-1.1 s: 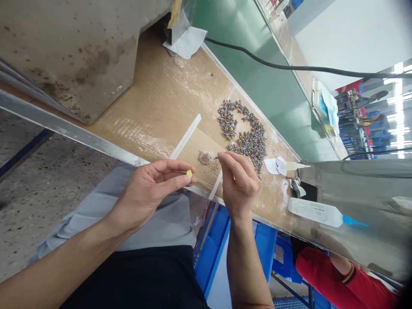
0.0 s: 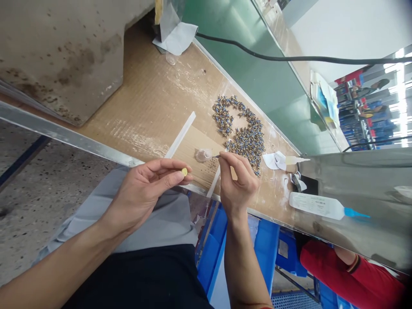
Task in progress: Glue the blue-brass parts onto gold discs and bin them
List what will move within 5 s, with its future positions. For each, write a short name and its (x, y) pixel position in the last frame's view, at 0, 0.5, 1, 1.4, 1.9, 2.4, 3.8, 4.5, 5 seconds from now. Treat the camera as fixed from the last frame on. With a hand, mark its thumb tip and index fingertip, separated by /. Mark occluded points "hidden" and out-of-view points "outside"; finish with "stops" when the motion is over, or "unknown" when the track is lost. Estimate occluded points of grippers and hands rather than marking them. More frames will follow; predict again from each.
small gold disc: (184, 172) (192, 181) (198, 188) (199, 190) (200, 192) (200, 192) (204, 189) (209, 192) (212, 195)
small blue-brass part: (216, 156) (218, 180) (207, 189) (207, 190) (207, 191) (207, 193) (206, 192) (205, 195) (211, 205)
left hand: (186, 173)/(185, 166) (193, 180)/(193, 175) (199, 186)/(202, 181) (201, 187)/(202, 182) (203, 189)/(203, 183) (206, 187)/(204, 186) (206, 193)/(211, 186) (205, 194)/(212, 190) (205, 199)/(213, 195)
right hand: (225, 158)/(218, 153) (225, 181)/(226, 178) (214, 189)/(215, 187) (216, 190)/(215, 189) (216, 192)/(215, 191) (221, 196)/(214, 194) (202, 209)/(209, 203) (208, 214)/(212, 209) (209, 198)/(212, 194)

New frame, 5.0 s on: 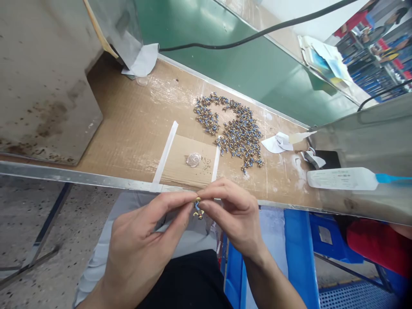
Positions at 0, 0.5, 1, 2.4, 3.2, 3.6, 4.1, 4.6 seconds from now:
small gold disc: (198, 199) (201, 203) (205, 207) (266, 229) hidden hidden hidden hidden
small blue-brass part: (198, 209) (200, 214) (205, 218) (254, 221) hidden hidden hidden hidden
left hand: (193, 204)/(198, 199) (193, 207)/(196, 198) (195, 208)/(207, 189) (258, 227)/(249, 209) (241, 241)/(231, 222) (231, 237)/(223, 222) (225, 232)/(218, 220) (225, 232)/(216, 219)
right hand: (197, 202)/(195, 199) (199, 208)/(199, 206) (202, 219)/(207, 208) (267, 230)/(260, 223) (275, 205)/(272, 207) (264, 201)/(263, 202) stops

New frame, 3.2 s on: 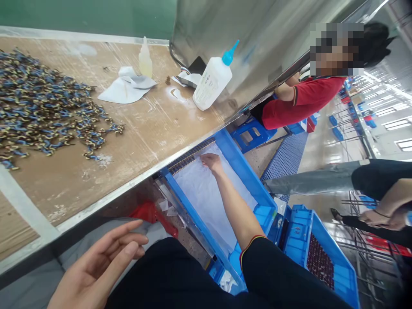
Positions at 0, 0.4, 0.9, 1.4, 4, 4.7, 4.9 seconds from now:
left hand: (138, 245)/(136, 225) (128, 250)/(130, 231) (122, 250)/(127, 232) (122, 250)/(126, 232) unknown

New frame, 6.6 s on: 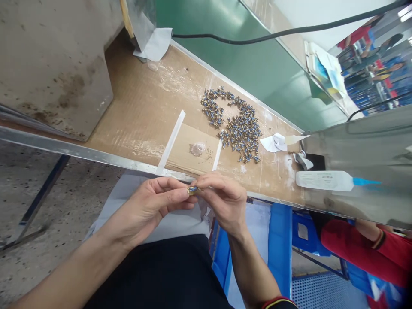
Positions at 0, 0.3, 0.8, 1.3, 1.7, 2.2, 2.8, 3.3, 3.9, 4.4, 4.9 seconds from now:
small gold disc: (192, 193) (191, 196) (175, 165) (175, 166) (176, 166) (175, 166) (174, 165) (185, 176) (189, 180) stops
small blue-brass part: (193, 189) (200, 182) (205, 146) (202, 147) (201, 148) (205, 147) (206, 148) (200, 175) (195, 179) stops
left hand: (193, 192)/(188, 195) (193, 197)/(192, 187) (180, 167)/(178, 161) (179, 167)/(178, 161) (179, 167)/(179, 162) (179, 167)/(178, 161) (178, 165)/(178, 158) (186, 177)/(188, 171) (190, 176)/(192, 173) (191, 177)/(192, 175) (194, 178)/(194, 177)
right hand: (196, 190)/(194, 188) (202, 181)/(202, 179) (212, 145)/(205, 144) (210, 146)/(202, 145) (210, 147)/(200, 145) (214, 146)/(205, 144) (214, 148)/(208, 145) (209, 175)/(205, 170) (202, 178)/(196, 176) (203, 179)/(195, 177) (206, 181)/(197, 179)

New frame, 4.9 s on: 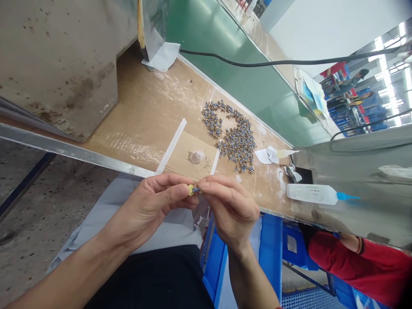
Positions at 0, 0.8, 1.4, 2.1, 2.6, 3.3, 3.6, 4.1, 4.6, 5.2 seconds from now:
small gold disc: (191, 190) (197, 184) (203, 187) (204, 188) (204, 190) (205, 194) (207, 197) (212, 194) (242, 219) (257, 223)
small blue-brass part: (196, 190) (201, 187) (205, 190) (206, 192) (205, 193) (209, 203) (211, 206) (211, 199) (240, 212) (247, 219)
left hand: (195, 187)/(194, 185) (200, 181)/(197, 184) (205, 190)/(202, 187) (199, 193)/(204, 196) (198, 194)/(202, 198) (201, 198)/(205, 202) (202, 200)/(207, 204) (213, 197)/(210, 200) (243, 216)/(241, 230) (246, 225)/(238, 229)
right hand: (206, 190)/(199, 188) (209, 194)/(207, 187) (210, 200)/(211, 194) (209, 203)/(210, 197) (210, 205)/(209, 199) (210, 195)/(210, 192) (211, 198)/(212, 195) (216, 198)/(214, 193) (246, 218)/(240, 213) (260, 227)/(252, 222)

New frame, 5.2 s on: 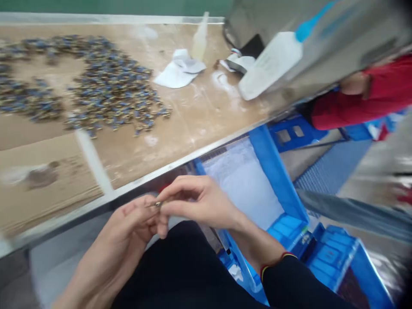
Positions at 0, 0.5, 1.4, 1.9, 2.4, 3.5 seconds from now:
small gold disc: (160, 205) (207, 207) (204, 221) (213, 203) hidden hidden
small blue-brass part: (154, 204) (201, 202) (196, 215) (208, 203) hidden hidden
left hand: (165, 206)/(162, 217) (209, 208)/(203, 216) (208, 224)/(206, 238) (213, 201)/(211, 211) (180, 210)/(179, 209) (174, 210)/(175, 211)
right hand: (156, 212)/(159, 205) (205, 214)/(202, 201) (201, 229)/(201, 216) (214, 205)/(211, 200) (232, 143)/(233, 145) (233, 141)/(234, 143)

